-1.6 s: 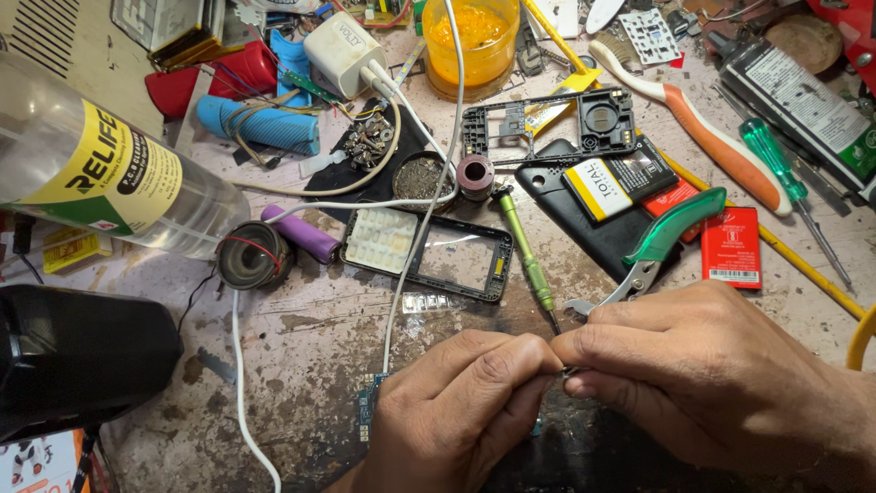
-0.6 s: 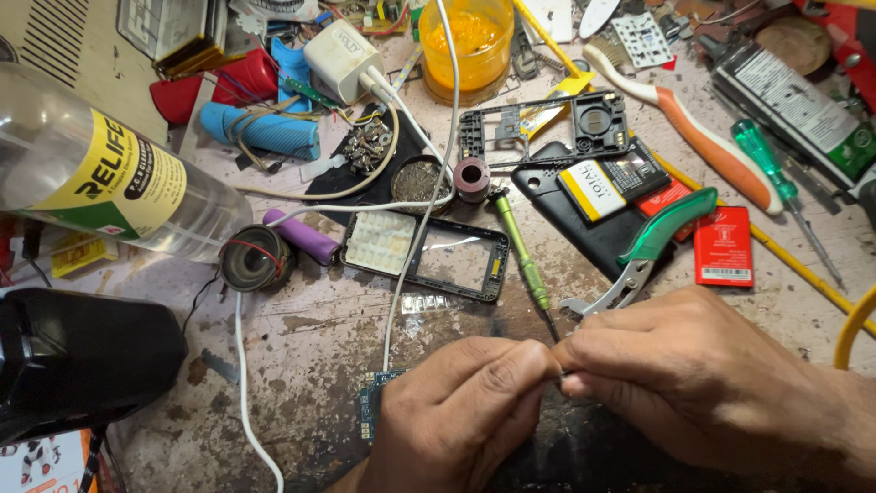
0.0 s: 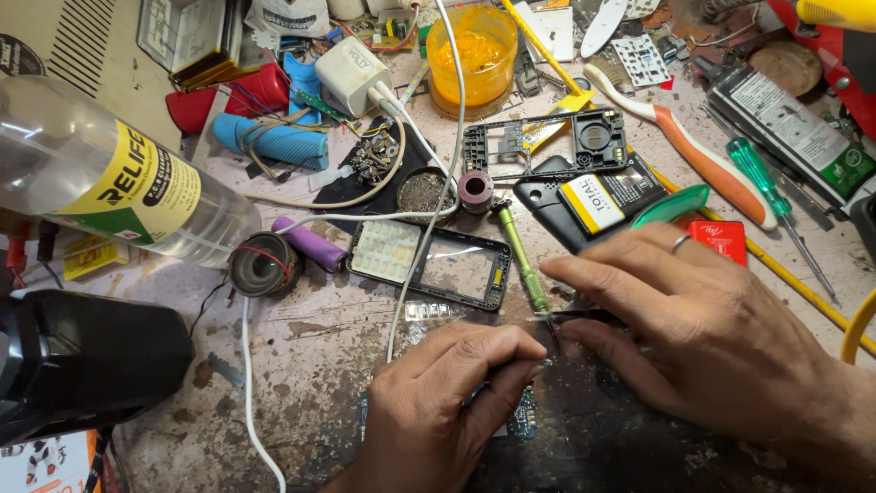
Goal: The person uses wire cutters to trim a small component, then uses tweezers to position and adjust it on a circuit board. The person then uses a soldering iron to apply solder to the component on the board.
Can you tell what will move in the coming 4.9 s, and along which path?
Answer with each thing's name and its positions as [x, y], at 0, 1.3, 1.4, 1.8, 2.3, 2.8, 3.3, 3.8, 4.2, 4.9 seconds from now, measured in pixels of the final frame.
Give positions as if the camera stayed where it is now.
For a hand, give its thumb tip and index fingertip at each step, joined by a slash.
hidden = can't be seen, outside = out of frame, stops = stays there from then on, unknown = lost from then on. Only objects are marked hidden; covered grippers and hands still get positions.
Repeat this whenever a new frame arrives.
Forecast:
tiny silver connector: hidden [556, 361] [556, 361] [559, 356] [557, 361] [559, 369] [565, 373] stops
left hand: [534, 367]/[527, 340] [535, 366]/[547, 365] [536, 363]/[551, 363] [544, 368]/[543, 358] [547, 378]/[545, 355] [542, 371]/[551, 367] [544, 369]/[557, 377] [545, 374]/[556, 380] [550, 380]/[553, 380] [547, 383]/[544, 386]
right hand: [579, 339]/[558, 267] [571, 379]/[566, 352] [572, 379]/[569, 354] [571, 372]/[572, 354] [574, 384]/[573, 364] [570, 385]/[574, 344] [592, 381]/[664, 337] [603, 387]/[664, 335] [606, 383]/[652, 325] [592, 386]/[654, 331]

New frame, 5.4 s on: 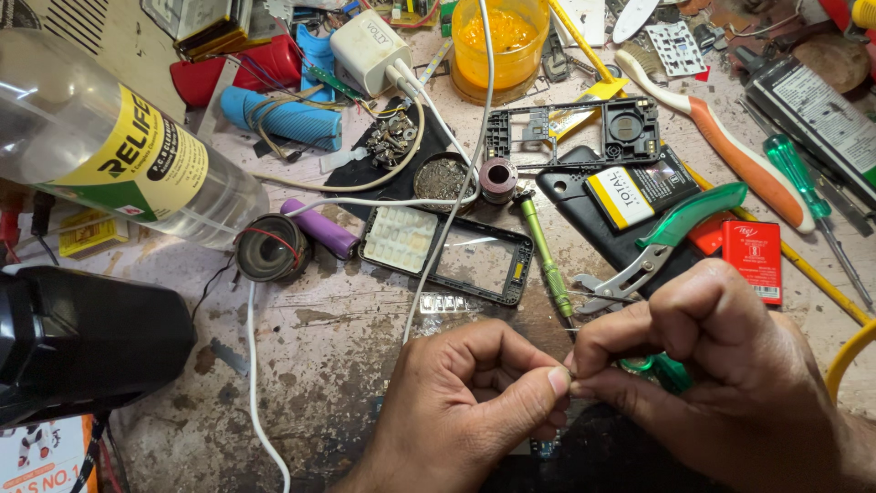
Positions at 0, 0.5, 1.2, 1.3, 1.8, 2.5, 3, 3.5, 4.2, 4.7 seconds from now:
tiny silver connector: [571, 375] [571, 373] [573, 375] [573, 377] [575, 391] [575, 398] [579, 412] [585, 394] [571, 371] [568, 367]
left hand: [555, 382]/[551, 385] [557, 382]/[551, 383] [561, 394]/[554, 376] [564, 397]/[553, 380] [567, 408]/[548, 395] [565, 418]/[542, 411] [572, 439]/[557, 410] [562, 401]/[500, 335] [545, 368]/[475, 306] [543, 364]/[475, 306]
right hand: [600, 380]/[680, 337] [595, 381]/[682, 332] [600, 395]/[695, 403] [592, 399]/[670, 379] [600, 412]/[626, 357] [604, 416]/[693, 400] [606, 419]/[643, 432] [596, 394]/[699, 374] [604, 373]/[582, 356] [591, 361]/[578, 357]

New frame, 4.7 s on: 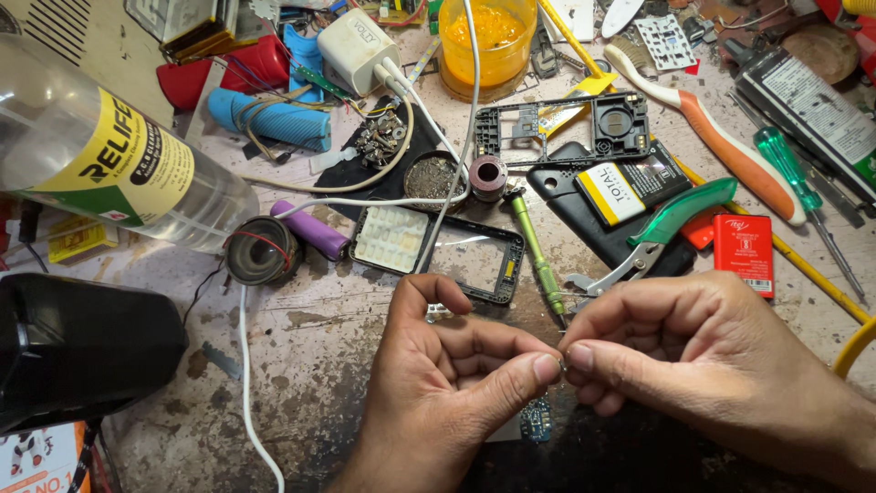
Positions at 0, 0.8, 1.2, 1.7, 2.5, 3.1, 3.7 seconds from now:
tiny silver connector: [564, 364] [560, 366] [554, 359] [554, 356] [556, 357] [537, 349] [516, 339]
left hand: [538, 361]/[470, 305] [537, 361]/[470, 306] [537, 360]/[467, 309] [537, 355]/[473, 308] [533, 352]/[467, 302] [519, 343]/[530, 303] [514, 356]/[493, 288]
right hand: [587, 358]/[574, 353] [578, 362]/[564, 360] [575, 366]/[567, 360] [565, 360]/[560, 356] [580, 345]/[562, 351] [594, 332]/[579, 307] [610, 322]/[591, 286]

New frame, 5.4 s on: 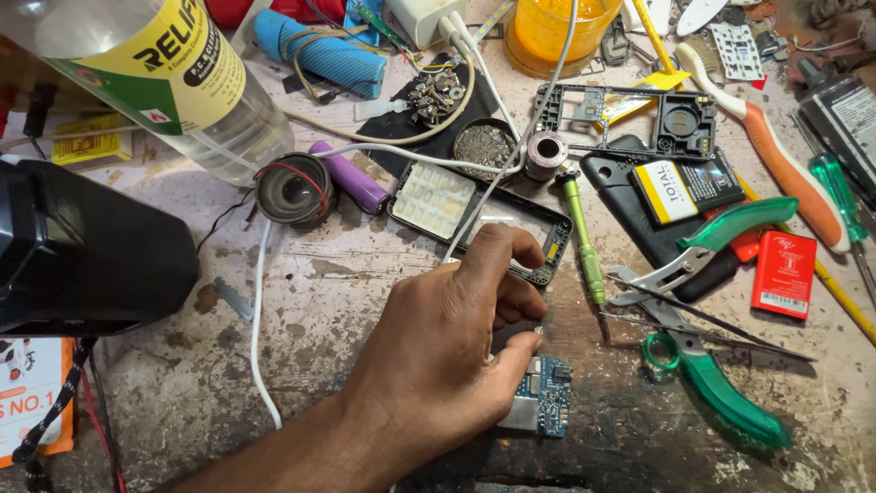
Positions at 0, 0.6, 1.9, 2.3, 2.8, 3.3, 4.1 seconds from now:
yellow soldering iron: hidden hidden outside [866, 159] [858, 173] [752, 259] [768, 177]
solder wire spool: [545, 155] [545, 155] [471, 184] [408, 188] [461, 193] [548, 298] hidden
left hand: [532, 341]/[531, 260] [532, 331]/[540, 250] [477, 198]/[493, 151] [447, 186]/[427, 179] [497, 190]/[487, 189] [610, 288]/[609, 295] [488, 181]/[460, 116]
right hand: [844, 152]/[848, 118] outside outside/[870, 136] outside/[853, 142] outside/[860, 150] [627, 314]/[706, 282] [655, 248]/[720, 204]

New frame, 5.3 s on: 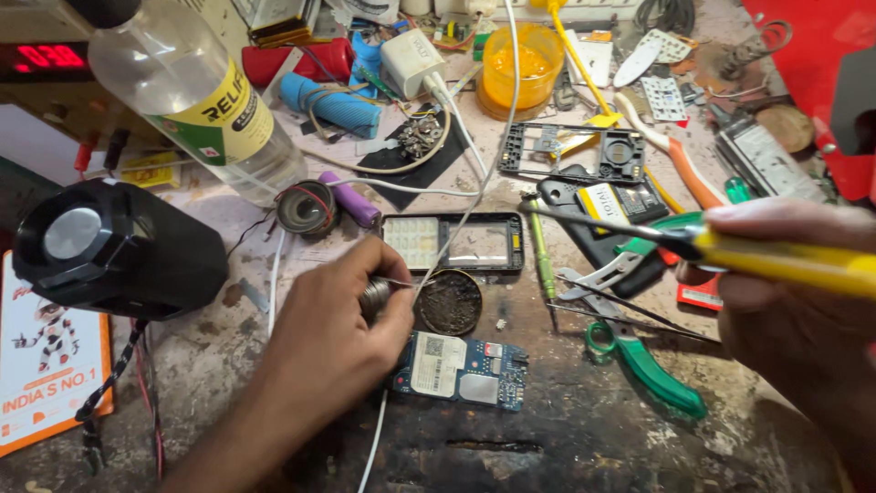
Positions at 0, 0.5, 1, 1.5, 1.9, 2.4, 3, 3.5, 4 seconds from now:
yellow soldering iron: [712, 246] [692, 260] [696, 258] [711, 257] [712, 294] [707, 294] [710, 290] [791, 274] [780, 443]
solder wire spool: [375, 296] [392, 305] [409, 314] [394, 316] [407, 319] [418, 321] [434, 350] [449, 376] hidden
left hand: [413, 295]/[395, 279] [458, 305]/[444, 290] [439, 305]/[428, 297] [437, 306]/[426, 299] [438, 312]/[430, 307] [448, 311]/[432, 309] [456, 312]/[438, 310] [487, 361]/[476, 347] [504, 379]/[488, 373]
right hand: [726, 268]/[714, 210] [715, 287]/[714, 225] [721, 282]/[710, 220] [754, 283]/[726, 228] [756, 307]/[721, 263] [751, 318]/[721, 267] [752, 299]/[721, 250] [801, 277]/[789, 259] [779, 414]/[772, 425]

